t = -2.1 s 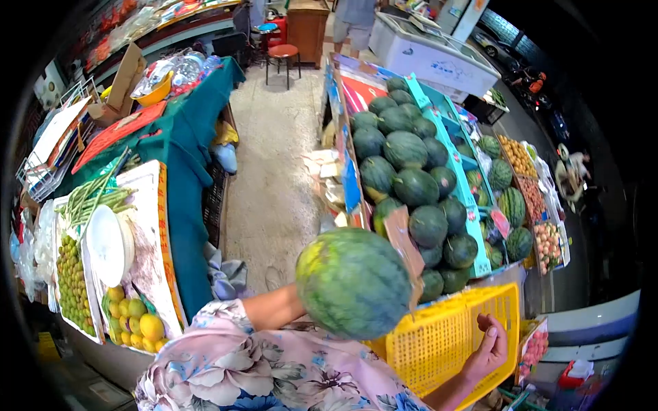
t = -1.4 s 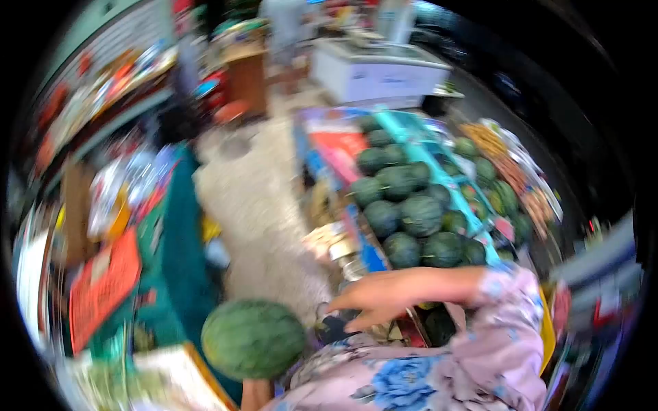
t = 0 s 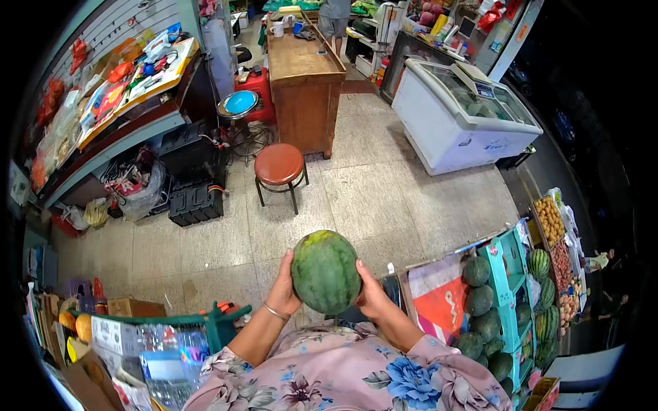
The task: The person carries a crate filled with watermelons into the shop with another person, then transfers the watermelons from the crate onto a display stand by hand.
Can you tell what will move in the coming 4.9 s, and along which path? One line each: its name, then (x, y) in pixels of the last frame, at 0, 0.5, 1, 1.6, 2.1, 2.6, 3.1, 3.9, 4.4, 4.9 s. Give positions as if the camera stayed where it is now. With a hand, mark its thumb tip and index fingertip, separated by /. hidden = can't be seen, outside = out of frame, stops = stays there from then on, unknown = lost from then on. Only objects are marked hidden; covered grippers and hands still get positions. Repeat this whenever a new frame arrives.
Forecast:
striped green watermelon: (326, 272) (341, 136) (343, 82) (320, 56) (319, 60) stops
left hand: (289, 247)/(313, 248) (316, 116)/(334, 125) (325, 72)/(341, 76) (309, 50)/(318, 54) (312, 56)/(318, 62) (318, 56)/(321, 65) (311, 57)/(317, 62) (308, 55)/(313, 61) (331, 32)/(329, 35) (386, 93)/(386, 96)
right hand: (360, 256)/(338, 262) (362, 123)/(356, 132) (352, 73)/(358, 83) (322, 50)/(331, 61) (325, 51)/(322, 59) (342, 58)/(338, 64) (344, 62)/(340, 67) (354, 68)/(350, 74) (371, 154)/(369, 158) (357, 193)/(355, 198)

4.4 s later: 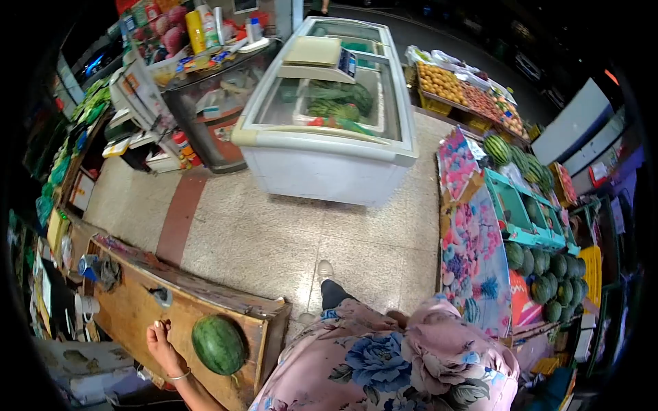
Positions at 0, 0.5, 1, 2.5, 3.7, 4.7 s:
left hand: (160, 320)/(167, 327) (351, 286)/(348, 283) (386, 245)/(376, 243) (408, 88)/(409, 90) (387, 60)/(388, 61) (381, 32)/(381, 33)
right hand: (384, 315)/(383, 315) (408, 338)/(407, 337) (474, 229)/(468, 226) (454, 89)/(454, 90) (429, 70)/(429, 71) (408, 45)/(409, 47)

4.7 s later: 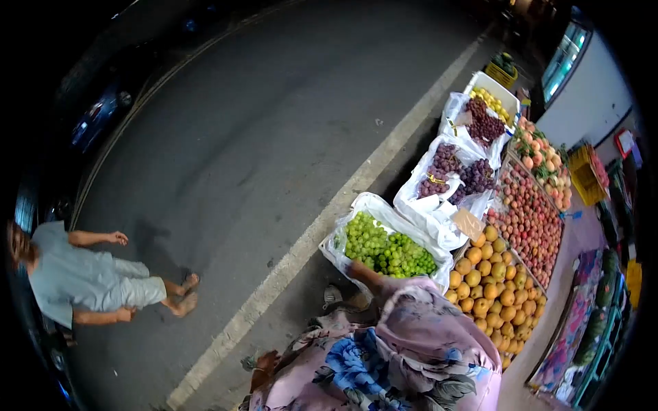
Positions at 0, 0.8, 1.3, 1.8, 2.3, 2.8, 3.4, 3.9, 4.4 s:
left hand: (267, 348)/(269, 349) (252, 153)/(252, 155) (307, 99)/(306, 101) (363, 66)/(359, 67) (421, 54)/(419, 55) (410, 56)/(409, 56) (472, 41)/(471, 43) (456, 36)/(456, 36) (459, 26)/(459, 26)
right hand: (342, 270)/(343, 266) (382, 237)/(382, 240) (394, 107)/(395, 111) (418, 131)/(418, 134) (446, 96)/(447, 99) (469, 52)/(468, 54) (486, 80)/(487, 83) (505, 59)/(506, 61) (496, 54)/(497, 56)

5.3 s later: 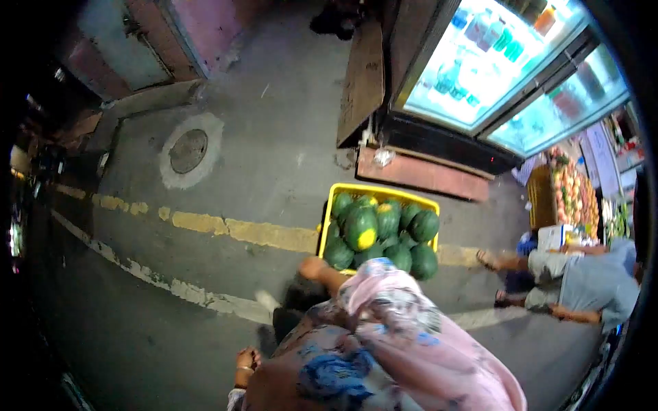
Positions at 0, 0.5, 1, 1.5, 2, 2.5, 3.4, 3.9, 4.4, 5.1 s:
left hand: (251, 343)/(255, 350) (205, 227)/(203, 231) (283, 211)/(281, 212) (300, 187)/(300, 185) (304, 187)/(307, 182) (298, 191)/(301, 186) (300, 189)/(304, 185) (306, 189)/(309, 185) (313, 188)/(316, 184) (317, 186)/(318, 181)
right hand: (304, 268)/(308, 267) (337, 318)/(333, 323) (318, 303)/(318, 304) (325, 219)/(334, 223) (327, 216)/(338, 216) (328, 215)/(331, 219) (331, 215)/(332, 219) (330, 218)/(331, 221) (330, 220)/(330, 223) (330, 227)/(330, 230)

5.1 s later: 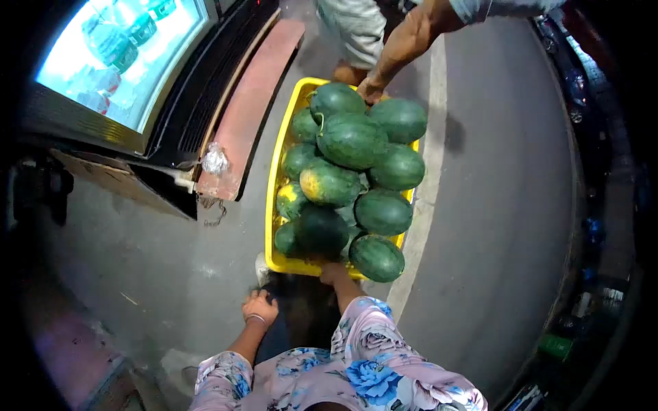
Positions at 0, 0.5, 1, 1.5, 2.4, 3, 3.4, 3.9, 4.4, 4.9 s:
yellow plastic crate full of watermelons: (344, 182) (353, 175) (388, 149) (409, 115) (439, 86) (467, 87) (477, 80) (486, 69) (489, 53) (492, 37)
left hand: (275, 296)/(266, 290) (296, 257)/(306, 257) (334, 252)/(335, 252) (372, 204)/(372, 206) (424, 160)/(421, 161) (440, 132)/(436, 134) (454, 107)/(450, 111) (469, 90)/(467, 91) (475, 63)/(470, 64) (483, 45)/(480, 46)
right hand: (326, 271)/(327, 269) (331, 288)/(333, 283) (379, 278)/(376, 271) (413, 225)/(408, 222) (465, 166)/(458, 167) (471, 152)/(462, 151) (476, 128)/(471, 130) (488, 104)/(484, 106) (490, 74)/(487, 76) (496, 54)/(492, 56)

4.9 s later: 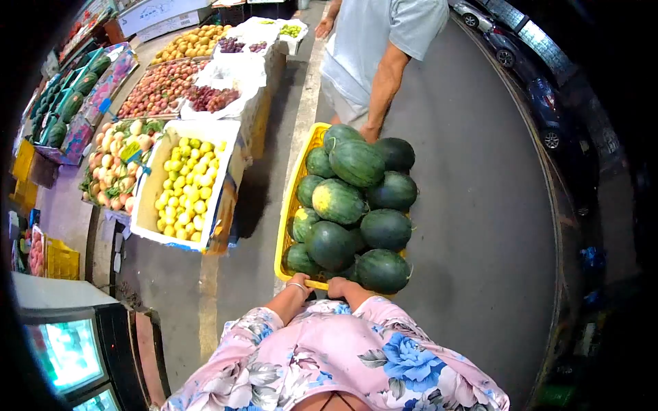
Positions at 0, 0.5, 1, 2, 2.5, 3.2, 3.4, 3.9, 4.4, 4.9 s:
yellow plastic crate full of watermelons: (344, 210) (368, 134) (373, 87) (374, 41) (362, 26) (339, 7) (330, 5) outside outside (251, 2)
left hand: (307, 273)/(304, 274) (335, 188)/(335, 192) (356, 129)/(357, 132) (380, 66)/(380, 69) (379, 47)/(378, 50) (361, 22)/(361, 24) (354, 19)/(354, 20) (332, 8)/(332, 10) (303, 5)/(302, 7) (276, 6)/(276, 6)
right hand: (330, 290)/(330, 288) (365, 196)/(364, 197) (385, 125)/(383, 128) (398, 61)/(396, 65) (393, 43)/(391, 46) (371, 17)/(369, 20) (363, 12)/(361, 15) (338, 2)/(337, 4) outside/(307, 2) (281, 1)/(281, 4)

